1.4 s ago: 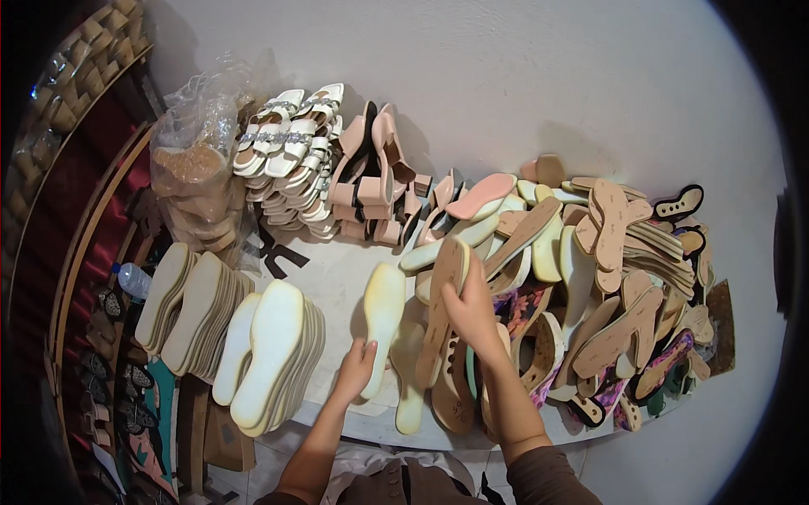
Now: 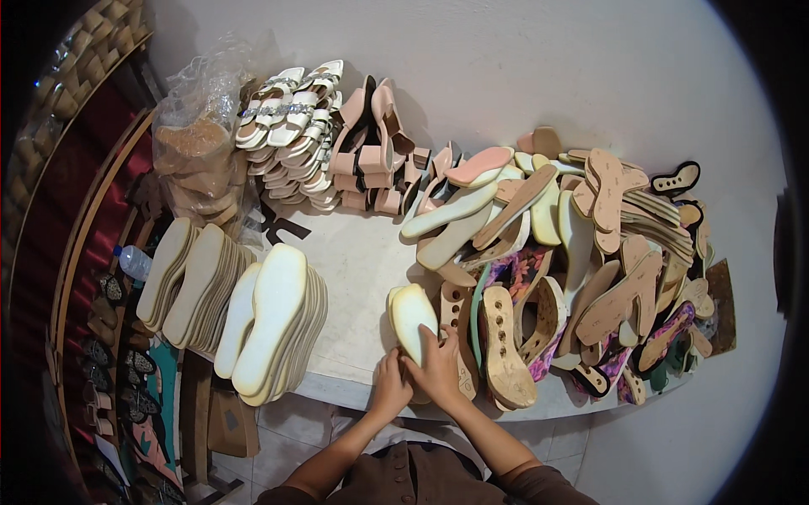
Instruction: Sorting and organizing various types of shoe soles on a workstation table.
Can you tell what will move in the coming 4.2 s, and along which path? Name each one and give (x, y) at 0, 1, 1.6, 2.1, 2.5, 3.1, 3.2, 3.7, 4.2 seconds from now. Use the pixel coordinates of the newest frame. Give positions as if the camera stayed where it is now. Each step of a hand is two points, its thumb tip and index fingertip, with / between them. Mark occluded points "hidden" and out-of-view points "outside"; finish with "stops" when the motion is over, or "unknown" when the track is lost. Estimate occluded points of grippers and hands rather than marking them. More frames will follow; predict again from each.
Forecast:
white insole with tan backing: (417, 333) (352, 327) stops
white insole with yellow edge: (450, 211) (450, 208) (418, 224) (407, 326) (414, 333) (416, 331) (415, 331) (413, 331) (401, 333)
left hand: (406, 376)/(395, 348) (351, 340)/(336, 316) (374, 338)/(372, 322) (405, 359)/(402, 342) (404, 356)/(396, 340) (391, 322)/(384, 315) (390, 323)/(384, 315) (390, 326)/(387, 319) (382, 319)/(378, 308)
right hand: (411, 359)/(427, 326) (413, 253)/(418, 233) (425, 248)/(417, 227) (402, 383)/(410, 351) (416, 376)/(432, 348) (400, 342)/(429, 321) (400, 349)/(428, 326) (404, 346)/(427, 324) (408, 299)/(427, 289)

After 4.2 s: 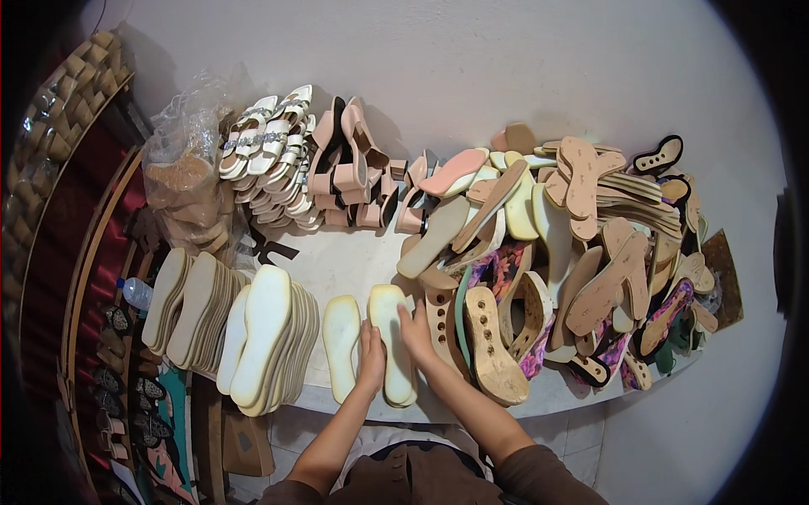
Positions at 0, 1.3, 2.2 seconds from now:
grey-beige insole: (434, 236) (410, 224) (392, 259)
left hand: (373, 329)/(370, 319) (351, 320)/(352, 313) (392, 332)/(379, 291)
right hand: (395, 308)/(416, 296) (409, 224)/(414, 231) (394, 303)/(393, 287)

